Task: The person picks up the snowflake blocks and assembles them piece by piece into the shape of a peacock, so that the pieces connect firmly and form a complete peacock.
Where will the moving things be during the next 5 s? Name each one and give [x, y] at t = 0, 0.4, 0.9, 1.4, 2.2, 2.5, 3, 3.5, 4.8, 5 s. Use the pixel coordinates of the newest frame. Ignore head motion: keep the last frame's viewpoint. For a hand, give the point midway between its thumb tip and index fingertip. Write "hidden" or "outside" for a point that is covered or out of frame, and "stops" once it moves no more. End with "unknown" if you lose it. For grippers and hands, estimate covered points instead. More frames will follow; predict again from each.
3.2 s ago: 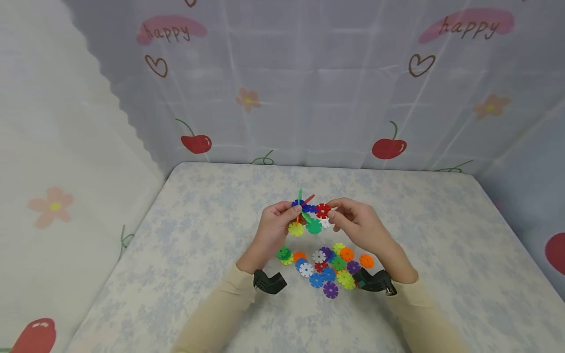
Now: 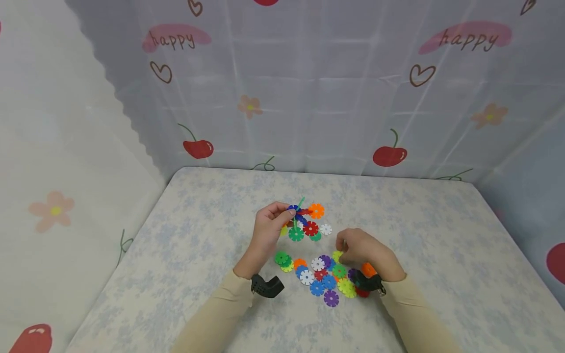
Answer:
multicolored snowflake block assembly: [302, 219] [303, 219] [307, 224] [313, 233] [309, 234] [308, 234] [305, 233] [311, 231] [317, 229] [296, 203]
orange snowflake block: [317, 211] [318, 212] [322, 221] [328, 237] [320, 242] [319, 241] [317, 239] [323, 236] [331, 225] [297, 185]
yellow snowflake block: [337, 256] [337, 255] [337, 231] [334, 225] [324, 228] [323, 226] [321, 224] [322, 219] [322, 215] [279, 188]
left hand: [297, 212] [297, 213] [303, 218] [314, 231] [310, 229] [310, 228] [308, 226] [309, 224] [312, 227] [298, 213]
right hand: [342, 258] [341, 259] [342, 237] [337, 231] [328, 233] [327, 231] [327, 230] [331, 222] [335, 215] [339, 212]

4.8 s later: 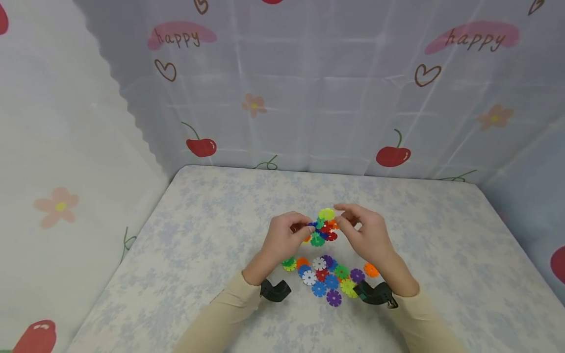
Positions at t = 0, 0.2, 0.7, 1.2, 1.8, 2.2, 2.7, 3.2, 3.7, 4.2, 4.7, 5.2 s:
multicolored snowflake block assembly: [320, 228] [300, 203] [302, 204] [309, 209] [313, 214] [311, 210] [291, 198] [292, 199] [286, 198] [284, 197] [281, 197] [278, 198]
orange snowflake block: [335, 225] [301, 184] [288, 191] [298, 197] [301, 202] [302, 196] [277, 185] [279, 186] [273, 185] [272, 184] [267, 184] [264, 185]
yellow snowflake block: [327, 215] [283, 187] [279, 204] [287, 207] [289, 215] [289, 208] [268, 200] [269, 200] [264, 200] [262, 198] [258, 199] [255, 199]
white snowflake block: [319, 264] [319, 264] [319, 264] [319, 264] [319, 264] [319, 264] [319, 264] [319, 263] [322, 255] [333, 210] [320, 207] [318, 212]
left hand: [315, 227] [301, 212] [306, 215] [316, 221] [319, 226] [315, 221] [295, 208] [294, 209] [290, 204] stops
right hand: [339, 215] [342, 212] [330, 215] [335, 216] [340, 217] [339, 215] [325, 256] [321, 262] [327, 258] [333, 217] [322, 214] [319, 216]

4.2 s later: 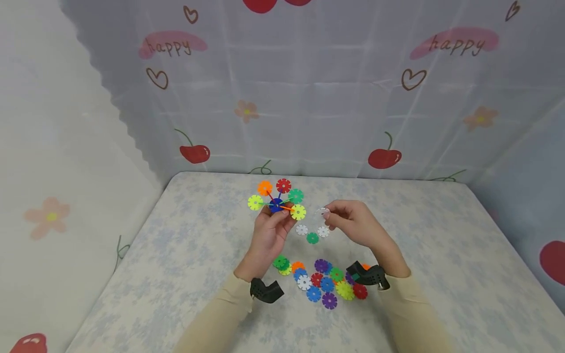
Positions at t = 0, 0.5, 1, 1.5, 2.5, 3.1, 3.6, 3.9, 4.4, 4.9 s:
white snowflake block: [325, 212] [312, 210] [310, 214] [311, 213] [319, 209] [313, 210] [311, 210] [311, 211] [309, 214] [308, 215]
right hand: [325, 219] [315, 216] [312, 218] [314, 217] [322, 213] [315, 215] [312, 214] [315, 214] [312, 219] [310, 220]

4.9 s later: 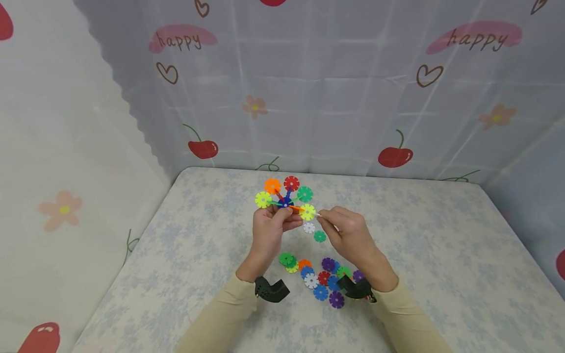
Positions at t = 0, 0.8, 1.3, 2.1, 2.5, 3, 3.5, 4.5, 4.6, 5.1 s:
orange snowflake block: [273, 186] [270, 178] [276, 178] [278, 181] [279, 178] [279, 177] [290, 183] [285, 181] [281, 183] [281, 186]
yellow snowflake block: [263, 199] [260, 190] [265, 189] [265, 193] [266, 189] [265, 187] [274, 182] [268, 185] [265, 190] [265, 193]
white snowflake block: [319, 215] [314, 215] [316, 221] hidden hidden [312, 224] [290, 238] [302, 237] [308, 235] [308, 237]
green snowflake block: [320, 236] [319, 235] [325, 212] [318, 219] [315, 217] [317, 213] [297, 231] [308, 229] [313, 226] [314, 228]
white snowflake block: [330, 231] [330, 231] [330, 231] hidden hidden hidden [332, 227] [317, 211] stops
left hand: [294, 211] [287, 201] [289, 203] [288, 213] [288, 210] [289, 204] [283, 201] [291, 200] stops
right hand: [320, 219] [321, 233] [329, 217] [321, 221] [319, 218] [330, 223] [333, 229] [321, 214] [321, 213] [317, 216]

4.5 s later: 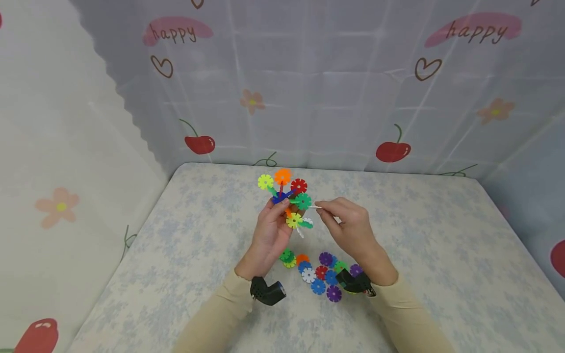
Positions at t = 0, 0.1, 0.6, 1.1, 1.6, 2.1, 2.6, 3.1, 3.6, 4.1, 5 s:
white snowflake block: [315, 207] [317, 205] [315, 208] [313, 207] [316, 208] [308, 210] [303, 219] stops
white snowflake block: [308, 222] hidden hidden hidden hidden hidden hidden [317, 235] [320, 206] [313, 211] [309, 213]
right hand: [319, 209] [319, 209] [315, 211] [313, 210] [314, 211] [309, 213] [309, 221] [317, 236] [322, 210] [314, 214] [308, 216]

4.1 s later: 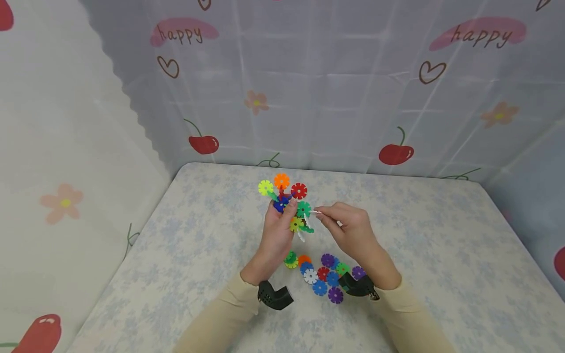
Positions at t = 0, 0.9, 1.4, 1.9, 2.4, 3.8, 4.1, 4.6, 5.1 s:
multicolored snowflake block assembly: [287, 203] [286, 203] [275, 198] [280, 200] [293, 202] [291, 202] [295, 200] [291, 204] [279, 199]
orange snowflake block: [282, 181] [280, 182] [270, 176] [278, 177] [294, 181] [291, 180] [296, 178] [291, 181] [277, 176]
yellow snowflake block: [266, 187] [264, 187] [253, 182] [261, 182] [276, 180] [272, 180] [277, 176] [273, 178] [258, 179]
white snowflake block: [300, 235] [298, 236] [287, 230] [290, 232] [293, 237] hidden hidden hidden [285, 231]
green snowflake block: [307, 229] [306, 229] [294, 224] [297, 226] [301, 232] [302, 234] [300, 233] [298, 234] [293, 226]
white snowflake block: [306, 221] [306, 221] [294, 213] [298, 219] [305, 223] [303, 226] [307, 224] [301, 225] [295, 218]
white snowflake block: [316, 212] [312, 214] [302, 208] [306, 215] [314, 221] [311, 224] [316, 221] [310, 224] [304, 214]
green snowflake block: [290, 257] [290, 257] [290, 257] [298, 256] [317, 211] [314, 215] [316, 211] [314, 213] [303, 203]
left hand: [295, 198] [293, 200] [283, 193] [287, 195] [298, 198] [300, 199] [300, 199] [292, 195] [284, 192]
right hand: [317, 215] [312, 217] [299, 231] [300, 260] [323, 214] [315, 215] [317, 211] [316, 211] [292, 256]

